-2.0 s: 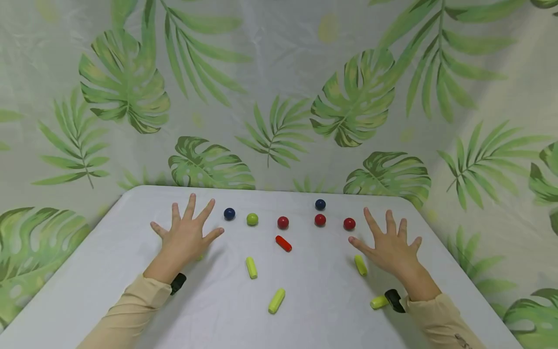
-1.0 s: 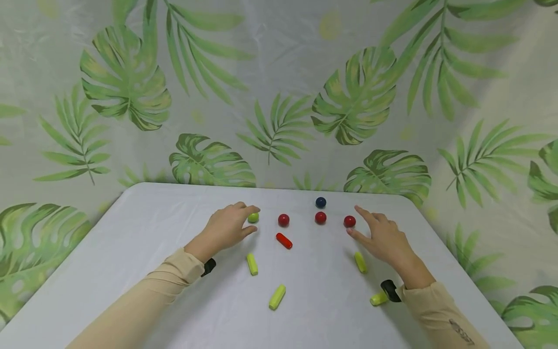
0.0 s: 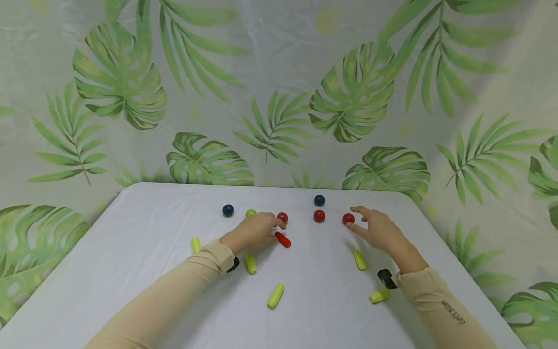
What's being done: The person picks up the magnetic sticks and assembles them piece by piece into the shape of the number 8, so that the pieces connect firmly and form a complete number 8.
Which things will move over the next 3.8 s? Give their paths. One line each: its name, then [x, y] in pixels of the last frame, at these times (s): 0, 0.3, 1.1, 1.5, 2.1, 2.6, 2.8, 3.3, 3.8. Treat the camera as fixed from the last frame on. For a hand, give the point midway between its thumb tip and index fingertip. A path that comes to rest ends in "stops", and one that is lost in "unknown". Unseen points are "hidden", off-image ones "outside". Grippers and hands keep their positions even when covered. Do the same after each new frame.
right hand: [352, 218] [352, 218] [354, 217] [354, 215] [346, 211] [339, 205] [336, 206] [324, 213] [321, 215]

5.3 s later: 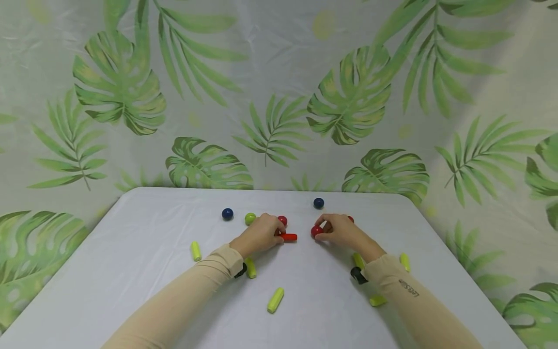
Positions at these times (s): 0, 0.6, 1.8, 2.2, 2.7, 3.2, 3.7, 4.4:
left hand: [288, 237] [292, 238] [297, 238] [292, 231] [288, 216] [289, 217] stops

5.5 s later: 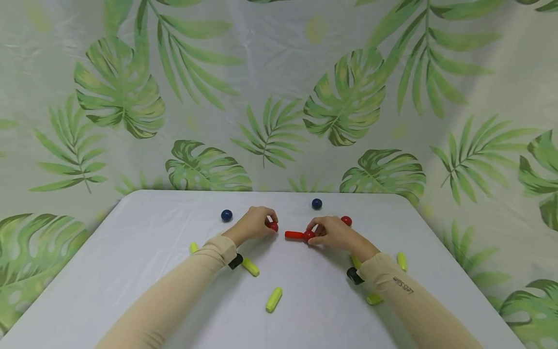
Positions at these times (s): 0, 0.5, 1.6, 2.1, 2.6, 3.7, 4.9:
left hand: [280, 229] [281, 235] [282, 235] [282, 233] [278, 232] [264, 241] [254, 266]
right hand: [311, 237] [310, 236] [307, 236] [307, 235] [307, 235] [307, 235] [288, 234]

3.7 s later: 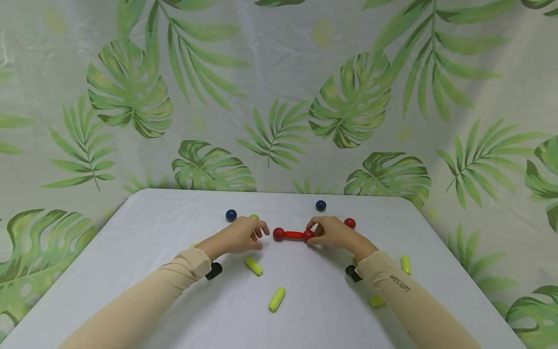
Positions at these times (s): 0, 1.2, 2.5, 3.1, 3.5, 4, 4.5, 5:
yellow-green magnetic stick: [254, 267] [254, 267] [255, 267] [261, 263] [264, 258] [265, 254] [269, 250] [272, 248]
left hand: [268, 241] [258, 266] [259, 268] [263, 263] [264, 259] [268, 255] [271, 251] [275, 247]
right hand: [311, 236] [292, 234] [284, 234] stops

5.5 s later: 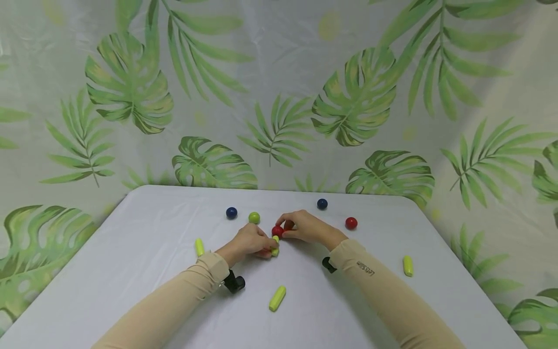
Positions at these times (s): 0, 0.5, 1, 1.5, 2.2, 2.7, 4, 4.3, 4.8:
left hand: [278, 245] [280, 245] [278, 242] [276, 233] [282, 230] stops
right hand: [283, 231] [283, 231] [283, 231] [284, 232] [309, 215] [337, 211] [351, 222] [350, 223] [343, 225]

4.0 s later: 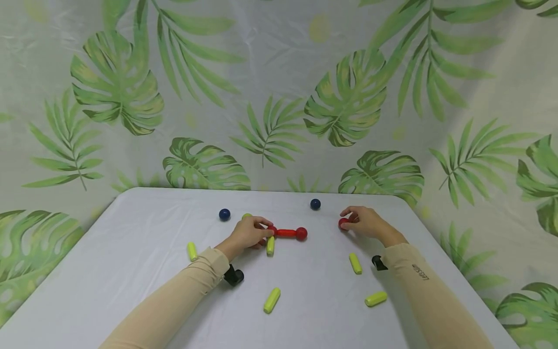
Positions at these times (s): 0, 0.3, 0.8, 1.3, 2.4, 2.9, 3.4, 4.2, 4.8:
red magnetic ball: [344, 224] [344, 224] [334, 226] [317, 233] [284, 255] [276, 259] [273, 258] stops
right hand: [344, 221] [343, 222] [336, 225] [320, 233] [288, 256] [280, 259] [277, 259] stops

